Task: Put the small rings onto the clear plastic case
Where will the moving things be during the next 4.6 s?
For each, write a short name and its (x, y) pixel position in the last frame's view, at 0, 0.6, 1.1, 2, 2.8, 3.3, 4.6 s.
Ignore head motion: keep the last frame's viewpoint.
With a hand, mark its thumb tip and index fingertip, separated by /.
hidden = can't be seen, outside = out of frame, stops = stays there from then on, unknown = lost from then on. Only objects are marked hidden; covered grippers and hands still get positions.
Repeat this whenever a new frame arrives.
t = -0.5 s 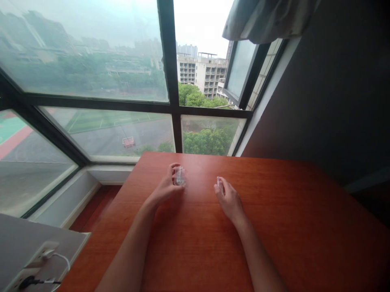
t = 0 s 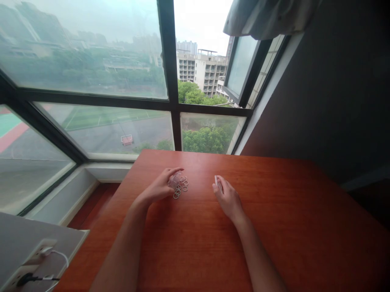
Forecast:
clear plastic case: (175, 180) (172, 172) (174, 168) stops
clear plastic lid: (217, 183) (220, 181) (214, 187) (190, 172) stops
bunch of small colored rings: (180, 188) (177, 188) (177, 188) (179, 190) (171, 186) stops
left hand: (171, 191)/(183, 171) (176, 183)/(174, 162) (178, 173)/(168, 160) (182, 183)/(182, 183) (198, 191)/(200, 190) (208, 196)/(209, 195) (214, 201)/(217, 191)
right hand: (215, 186)/(216, 177) (217, 184)/(217, 174) (219, 186)/(215, 186) (210, 190)/(207, 185) (210, 192)/(205, 187) (212, 193)/(205, 192) (216, 189)/(211, 188)

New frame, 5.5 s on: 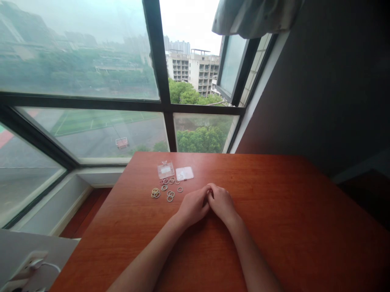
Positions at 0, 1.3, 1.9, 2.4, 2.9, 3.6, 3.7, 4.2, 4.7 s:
clear plastic lid: (184, 174) (184, 174) (184, 174) (184, 174) (184, 174) (184, 174) (184, 174) (186, 175) (202, 185)
left hand: (209, 201)/(213, 194) (209, 201)/(213, 194) (209, 201)/(213, 195) (209, 201)/(213, 195) (209, 201)/(213, 194) (208, 200)/(214, 194) (206, 198)/(212, 191) (190, 186)/(193, 183) (198, 192)/(203, 193)
right hand: (210, 191)/(207, 190) (209, 191)/(206, 190) (209, 191)/(207, 191) (210, 192)/(206, 191) (210, 191)/(206, 191) (210, 191)/(206, 190) (209, 191)/(206, 189) (209, 193)/(206, 184) (211, 184)/(212, 177)

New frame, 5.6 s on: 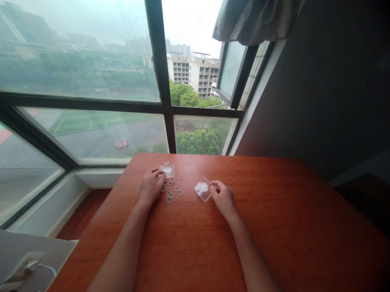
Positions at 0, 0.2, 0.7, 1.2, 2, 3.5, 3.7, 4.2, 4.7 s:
clear plastic case: (167, 171) (176, 173) (202, 183) (191, 178) (197, 184) (195, 185) stops
clear plastic lid: (204, 189) (205, 188) (218, 182) (216, 187) (212, 184) (209, 184) stops
bunch of small colored rings: (170, 191) (170, 191) (193, 189) (200, 205) stops
left hand: (165, 174)/(165, 174) (173, 176)/(174, 178) (197, 190)/(199, 189) (184, 183)/(187, 183) (190, 194)/(194, 194) (187, 193)/(188, 195) (187, 195)/(188, 197) (185, 196)/(185, 201) (186, 196)/(185, 201)
right hand: (214, 187)/(209, 186) (215, 187)/(211, 184) (227, 185)/(226, 182) (225, 187)/(223, 187) (221, 187)/(220, 187) (217, 190)/(216, 187) (216, 190)/(215, 188) (218, 190)/(217, 190) (219, 190)/(219, 194)

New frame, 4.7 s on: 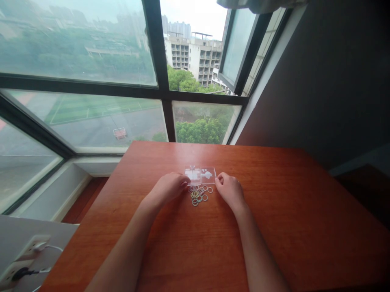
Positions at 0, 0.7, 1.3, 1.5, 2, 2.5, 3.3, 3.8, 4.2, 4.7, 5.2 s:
bunch of small colored rings: (199, 195) (194, 196) (197, 197) (194, 202) stops
small ring: hidden hidden hidden hidden hidden (206, 190) (205, 185) (202, 178) (196, 174) (188, 172) hidden
left hand: (185, 185)/(184, 190) (185, 181)/(186, 184) (185, 180)/(186, 183) (185, 180)/(186, 184) (185, 181)/(186, 184) (185, 181)/(186, 185) (185, 184)/(186, 188) (201, 182)/(201, 183) (194, 177)/(195, 179) (184, 172)/(186, 172) (184, 172)/(186, 173)
right hand: (218, 180)/(218, 183) (201, 199)/(197, 200) (205, 193)/(202, 192) (203, 195)/(200, 197) (208, 189)/(203, 191) (209, 191)/(207, 192) (208, 186)/(207, 187) (206, 180)/(206, 181) (206, 180)/(206, 181) (207, 180)/(206, 182) (206, 184)/(204, 187)

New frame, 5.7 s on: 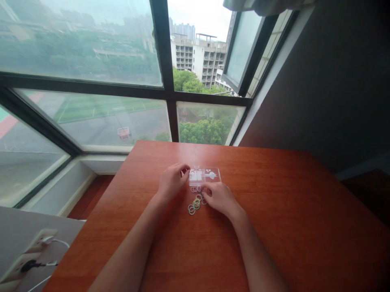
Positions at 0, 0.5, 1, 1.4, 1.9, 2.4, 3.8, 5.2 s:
small ring: hidden (201, 192) (202, 190) (206, 181) (199, 174) (192, 171) hidden hidden
left hand: (188, 172)/(189, 172) (189, 173)/(191, 173) (190, 173)/(192, 174) (200, 179)/(201, 181) (197, 176)/(198, 178) (190, 171)/(191, 172) stops
right hand: (205, 193)/(201, 192) (205, 194)/(202, 195) (204, 192)/(203, 192) (208, 182)/(205, 184) (211, 179)/(208, 179) (212, 180)/(210, 181) (213, 182)/(211, 183) (210, 181)/(209, 183)

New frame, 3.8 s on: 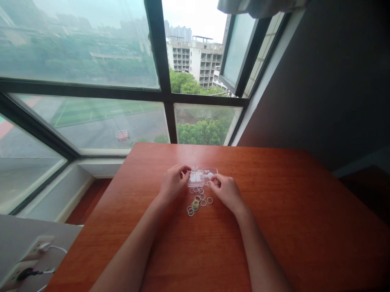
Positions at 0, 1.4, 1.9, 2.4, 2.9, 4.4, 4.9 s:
right hand: (212, 183)/(210, 184) (208, 182)/(207, 183) (206, 193)/(202, 194) (205, 194)/(204, 196) (209, 185)/(206, 186) (210, 182)/(209, 183) (207, 190)/(206, 191)

